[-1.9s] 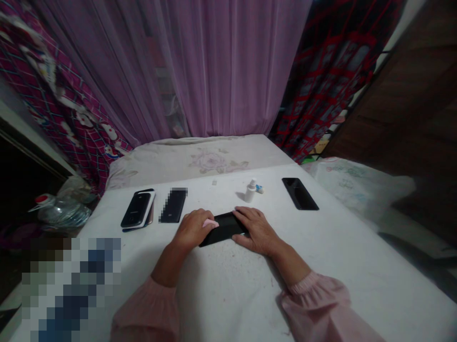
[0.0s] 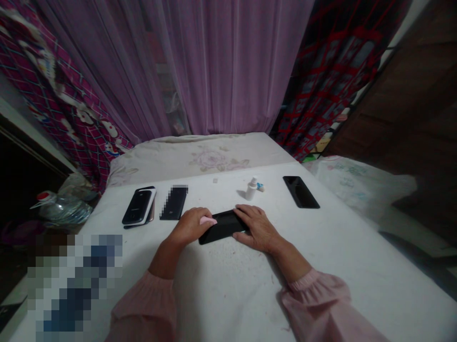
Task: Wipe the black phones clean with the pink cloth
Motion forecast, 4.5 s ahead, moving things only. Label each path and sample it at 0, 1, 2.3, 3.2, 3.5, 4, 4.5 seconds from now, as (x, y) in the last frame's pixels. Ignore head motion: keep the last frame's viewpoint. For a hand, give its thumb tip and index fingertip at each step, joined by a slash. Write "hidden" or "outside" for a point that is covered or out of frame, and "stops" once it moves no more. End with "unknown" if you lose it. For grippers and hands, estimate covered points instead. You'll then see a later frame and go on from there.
left hand: (214, 221)/(212, 222) (219, 217)/(216, 219) (222, 224)/(219, 224) (219, 213)/(217, 215) (221, 224)/(219, 224) (221, 222)/(219, 222) (218, 214)/(217, 216)

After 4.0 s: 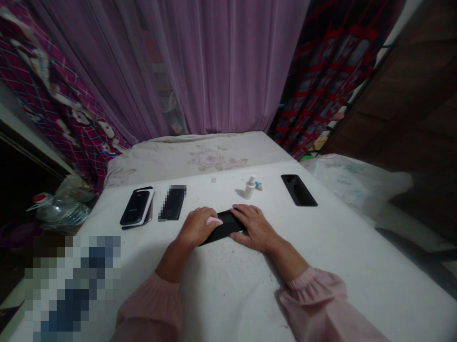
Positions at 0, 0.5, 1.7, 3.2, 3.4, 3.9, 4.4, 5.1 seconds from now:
pink cloth: (214, 221) (212, 215) (210, 216) (206, 218) (205, 225) (205, 221) (205, 217) (199, 225)
left hand: (219, 221)/(218, 221) (217, 214)/(215, 215) (216, 215)/(214, 218) (212, 218)/(210, 221) (210, 227)/(208, 227) (210, 222)/(209, 224) (211, 217)/(209, 220) (206, 227)/(203, 228)

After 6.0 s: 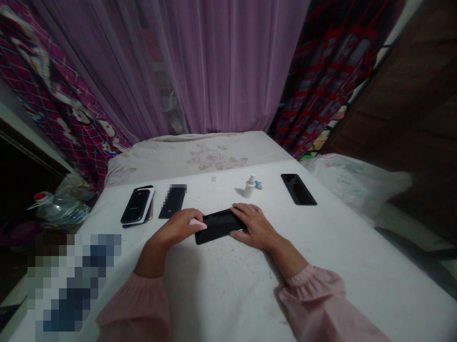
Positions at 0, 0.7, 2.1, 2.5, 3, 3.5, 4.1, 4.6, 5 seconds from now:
left hand: (204, 226)/(202, 226) (203, 218)/(200, 222) (205, 219)/(201, 222) (205, 217)/(202, 221) (205, 233)/(201, 231) (205, 217)/(203, 220) (205, 227)/(201, 227) (206, 223)/(202, 225) (204, 215)/(202, 219)

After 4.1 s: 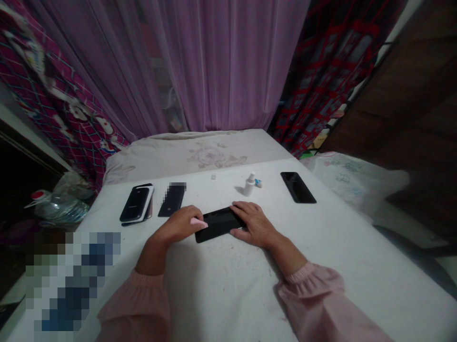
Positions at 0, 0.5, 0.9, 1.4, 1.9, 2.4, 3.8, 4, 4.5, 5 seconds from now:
pink cloth: (199, 222) (199, 220) (199, 213) (199, 226) (200, 215) (201, 223) (202, 220) (201, 213) (201, 219) (204, 225)
left hand: (205, 226)/(201, 225) (206, 221)/(202, 223) (204, 214)/(202, 217) (204, 230)/(201, 229) (205, 215)/(203, 218) (205, 225)/(202, 225) (207, 221)/(204, 221) (206, 213)/(204, 215) (207, 220)/(204, 220) (208, 226)/(206, 225)

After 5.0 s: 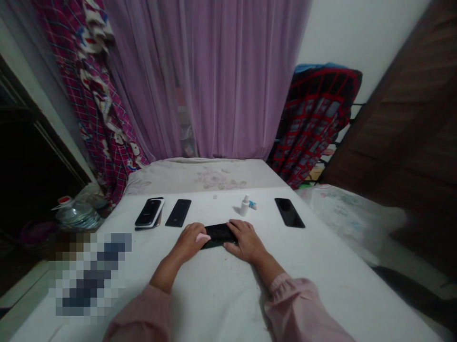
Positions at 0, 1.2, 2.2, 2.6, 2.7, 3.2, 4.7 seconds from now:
pink cloth: (203, 237) (207, 224) (206, 228) (205, 227) (205, 228) (206, 228) (209, 222)
left hand: (207, 237)/(205, 237) (211, 225)/(210, 227) (210, 227)/(207, 230) (210, 226)/(207, 229) (210, 226)/(207, 229) (210, 226)/(208, 229) (214, 223)/(213, 224)

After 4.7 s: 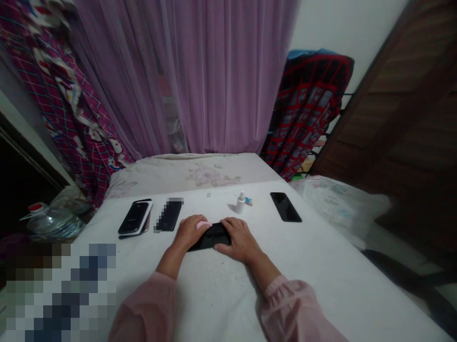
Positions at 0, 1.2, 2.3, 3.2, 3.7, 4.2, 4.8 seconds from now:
pink cloth: (204, 224) (203, 228) (206, 235) (206, 238) (208, 228) (208, 231) (207, 227)
left hand: (209, 225)/(208, 226) (207, 226)/(210, 229) (208, 235)/(208, 235) (208, 240)/(207, 239) (210, 227)/(209, 230) (211, 231)/(209, 233) (208, 227)/(208, 229)

